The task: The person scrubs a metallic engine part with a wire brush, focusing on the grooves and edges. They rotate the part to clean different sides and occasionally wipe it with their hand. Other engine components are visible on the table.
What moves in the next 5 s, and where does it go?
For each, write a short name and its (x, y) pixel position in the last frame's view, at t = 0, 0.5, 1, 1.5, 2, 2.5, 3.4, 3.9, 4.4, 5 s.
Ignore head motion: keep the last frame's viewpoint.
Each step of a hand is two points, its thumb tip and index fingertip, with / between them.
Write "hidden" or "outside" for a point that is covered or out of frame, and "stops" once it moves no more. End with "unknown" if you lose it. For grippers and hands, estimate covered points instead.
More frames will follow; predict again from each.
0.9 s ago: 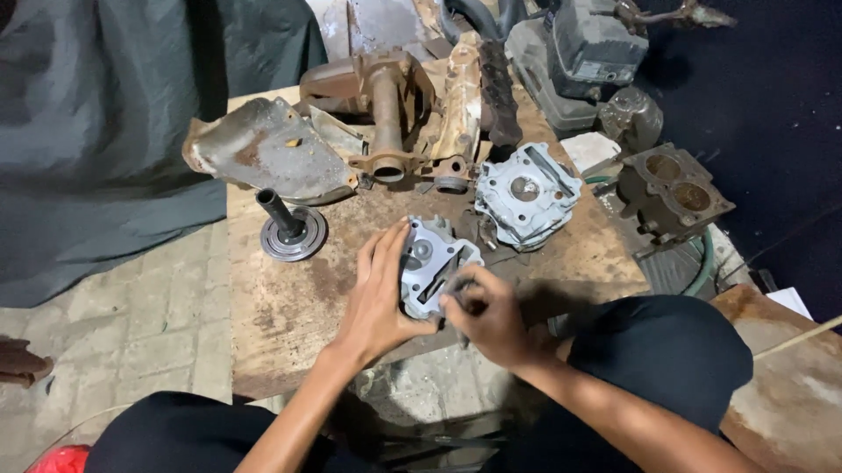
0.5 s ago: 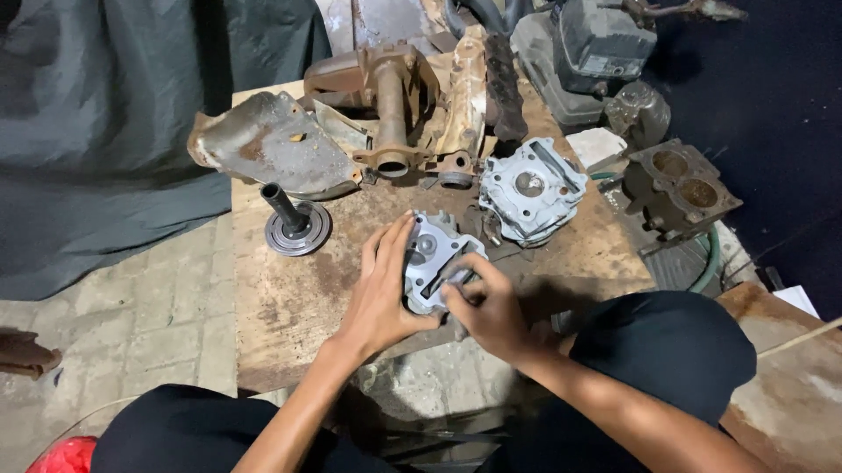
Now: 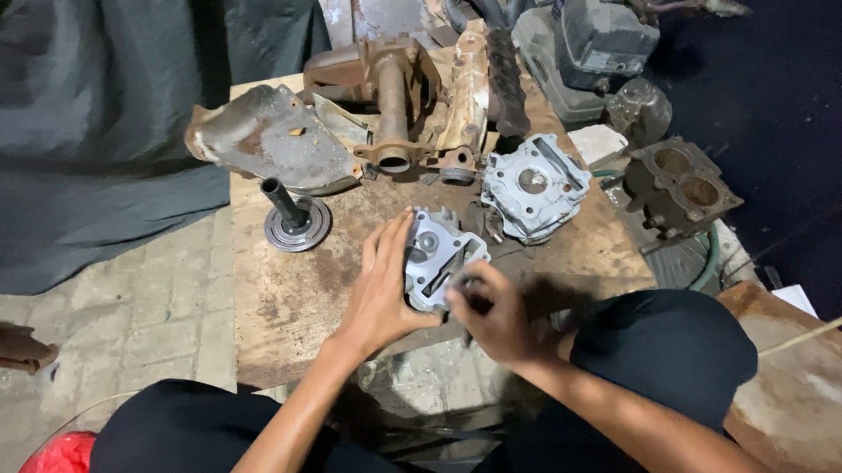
small grey abrasive scrubber: (462, 286) (490, 262) (458, 283) (463, 289) (453, 289) (447, 290) (460, 285) (450, 288) (458, 286) (461, 285)
right hand: (448, 292)/(446, 287) (495, 251)/(489, 242) (450, 289)/(438, 277) (464, 288)/(452, 292) (449, 297)/(446, 290) (440, 298)/(433, 292) (460, 293)/(445, 286) (447, 299)/(438, 292) (459, 298)/(444, 285) (459, 295)/(440, 285)

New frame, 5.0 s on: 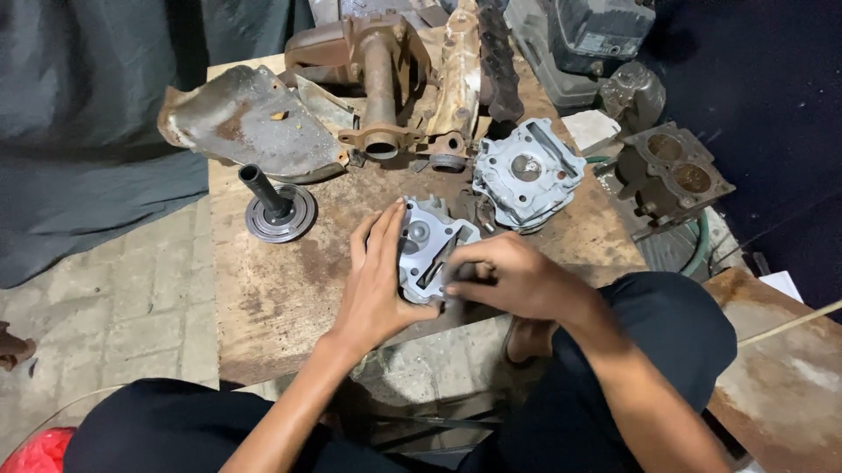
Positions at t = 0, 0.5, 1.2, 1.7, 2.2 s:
right hand: (454, 287)/(434, 277) (438, 292)/(427, 284) (432, 289)/(429, 279) (473, 286)/(464, 292) (448, 287)/(441, 286)

